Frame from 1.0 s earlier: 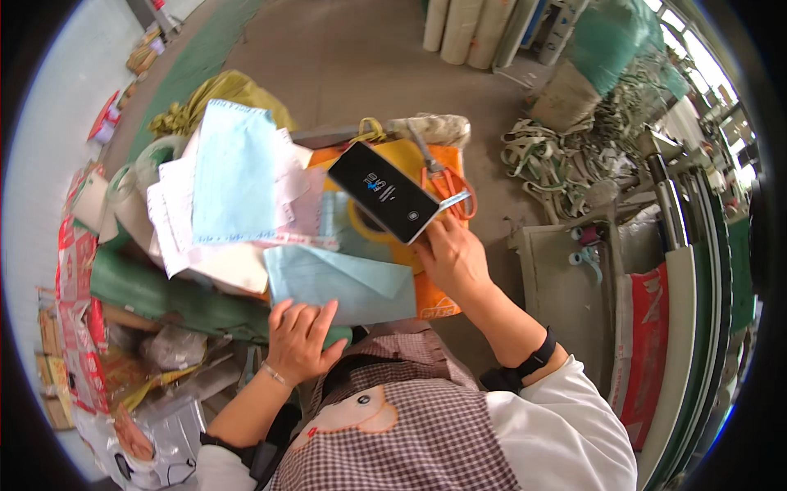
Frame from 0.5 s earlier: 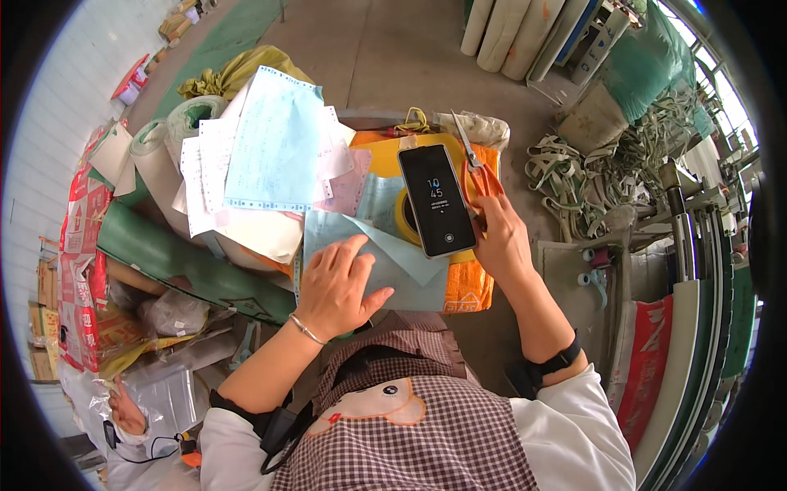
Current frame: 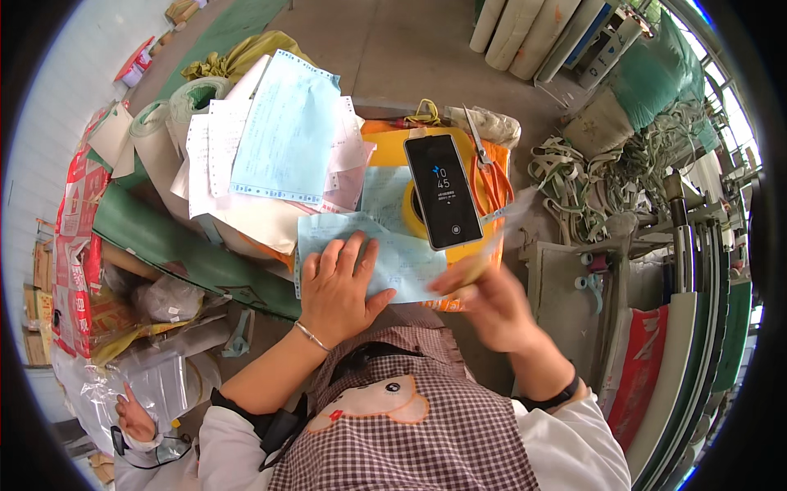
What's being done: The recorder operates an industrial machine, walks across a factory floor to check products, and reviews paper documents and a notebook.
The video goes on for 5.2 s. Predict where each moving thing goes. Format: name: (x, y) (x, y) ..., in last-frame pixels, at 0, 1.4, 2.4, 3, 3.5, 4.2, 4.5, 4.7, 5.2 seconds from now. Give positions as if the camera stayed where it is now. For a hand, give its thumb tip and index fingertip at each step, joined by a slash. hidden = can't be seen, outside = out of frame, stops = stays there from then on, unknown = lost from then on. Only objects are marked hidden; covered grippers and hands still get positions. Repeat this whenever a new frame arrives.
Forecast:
light blue paper sheet: (375, 258) (379, 244) (380, 243) (380, 242) (381, 243) (380, 243) hidden hidden hidden
pen: (492, 243) (449, 255) (446, 259) (448, 260) (454, 260) stops
left hand: (393, 290)/(371, 246) (388, 316)/(399, 264) stops
right hand: (464, 283)/(454, 272) (417, 250)/(423, 244) (415, 248)/(422, 246) (419, 248)/(426, 246) (421, 248)/(426, 246) stops

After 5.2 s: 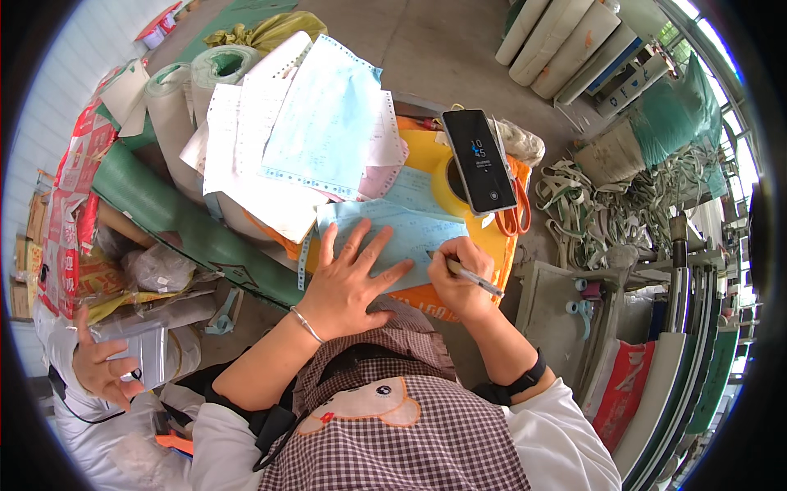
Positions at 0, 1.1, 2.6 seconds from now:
pen: (466, 274) (426, 226) hidden
right hand: (438, 253)/(444, 253) (412, 240)/(411, 263) (494, 475)/(494, 472)

